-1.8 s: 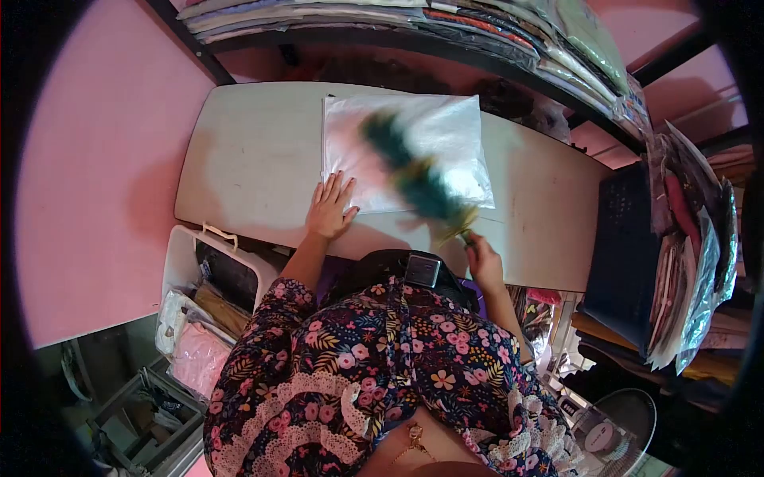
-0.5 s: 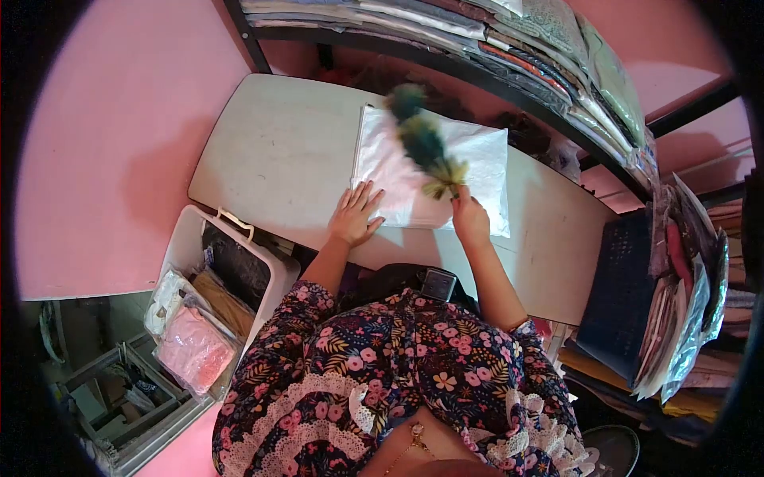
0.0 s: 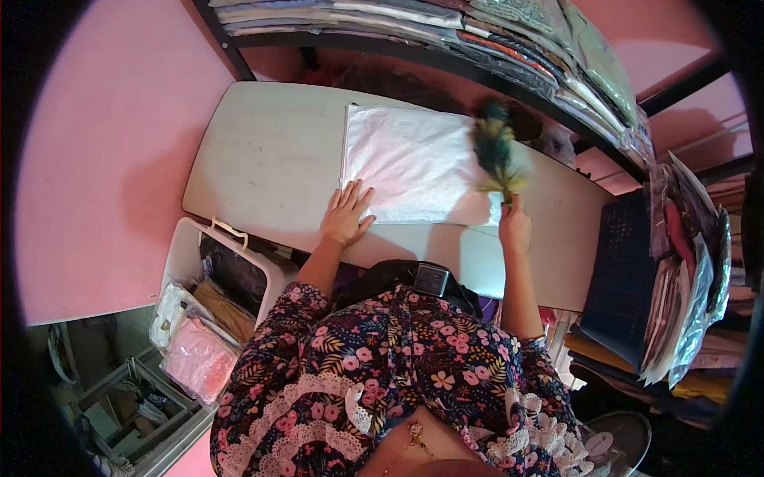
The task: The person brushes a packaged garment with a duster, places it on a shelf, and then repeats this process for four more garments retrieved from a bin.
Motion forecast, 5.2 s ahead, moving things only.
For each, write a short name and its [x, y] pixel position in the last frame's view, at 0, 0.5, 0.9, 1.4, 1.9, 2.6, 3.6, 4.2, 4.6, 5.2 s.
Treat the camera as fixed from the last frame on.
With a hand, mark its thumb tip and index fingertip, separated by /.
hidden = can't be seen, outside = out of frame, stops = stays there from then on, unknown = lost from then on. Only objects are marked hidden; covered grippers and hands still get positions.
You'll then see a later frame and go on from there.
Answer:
green and yellow feather duster: [497, 159] [415, 199] [424, 177] [375, 188] [439, 190] [480, 190] [528, 204] stops
cream knit garment in white-backed plastic bag: [421, 166] [421, 166] [421, 166] [421, 166] [421, 166] [421, 166] [403, 165] [366, 155] [367, 187] [364, 191]
left hand: [372, 216]/[371, 188] [362, 214]/[346, 182] [365, 217]/[354, 184] [364, 221]/[363, 196] [368, 216]/[366, 189] unknown
right hand: [503, 205]/[509, 195] [457, 253]/[457, 238] [456, 235]/[458, 221] [431, 212]/[431, 199] [476, 246]/[480, 231] [491, 255]/[498, 244] [420, 226]/[427, 187] [412, 191]/[409, 187] [435, 195]/[443, 186] [406, 182]/[404, 174]

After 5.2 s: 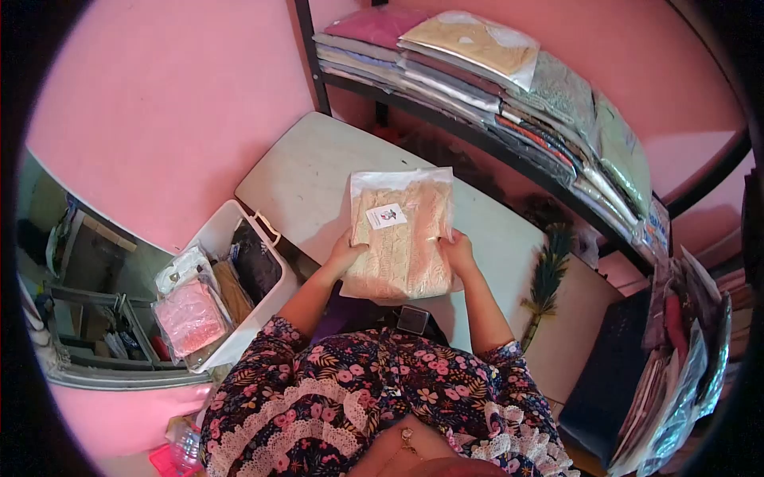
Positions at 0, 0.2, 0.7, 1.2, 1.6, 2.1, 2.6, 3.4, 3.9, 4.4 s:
cream knit garment in white-backed plastic bag: [400, 235] [395, 226] [446, 103] outside [463, 15] [460, 29] stops
pink garment in clear plastic bag: [190, 317] [190, 317] [190, 317] [190, 317] [190, 317] [190, 317] [190, 317] [190, 317] [154, 385] [157, 387]
left hand: [366, 246]/[362, 229] [360, 244]/[356, 218] [382, 124]/[368, 80] outside outside [293, 77]/[280, 38] [316, 390]/[299, 364] [181, 379]/[169, 362] [140, 377]/[127, 352] [142, 378]/[135, 357]
right hand: [439, 238]/[439, 231] [438, 229]/[434, 221] [521, 137]/[513, 131] outside [528, 33]/[541, 40] [605, 108]/[613, 87] [453, 305]/[466, 282] [450, 321]/[460, 304] [436, 346]/[450, 331] unknown

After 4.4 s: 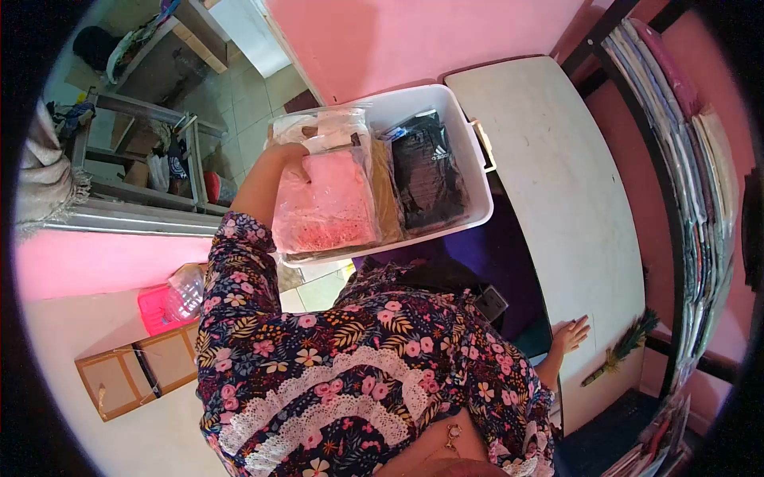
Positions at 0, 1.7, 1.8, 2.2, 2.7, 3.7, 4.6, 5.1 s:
green and yellow feather duster: [622, 349] [622, 349] [622, 349] [622, 349] [612, 281] [539, 224] [588, 209] [582, 239]
olive garment in clear plastic bag: hidden [428, 153] [639, 181] [662, 186] [572, 204] [603, 215] stops
pink garment in clear plastic bag: [325, 200] [576, 223] stops
left hand: [303, 182]/[305, 158] [411, 134]/[411, 114] [528, 131]/[524, 107] [600, 122]/[591, 106] [509, 183]/[496, 166] [519, 178]/[518, 157] unknown

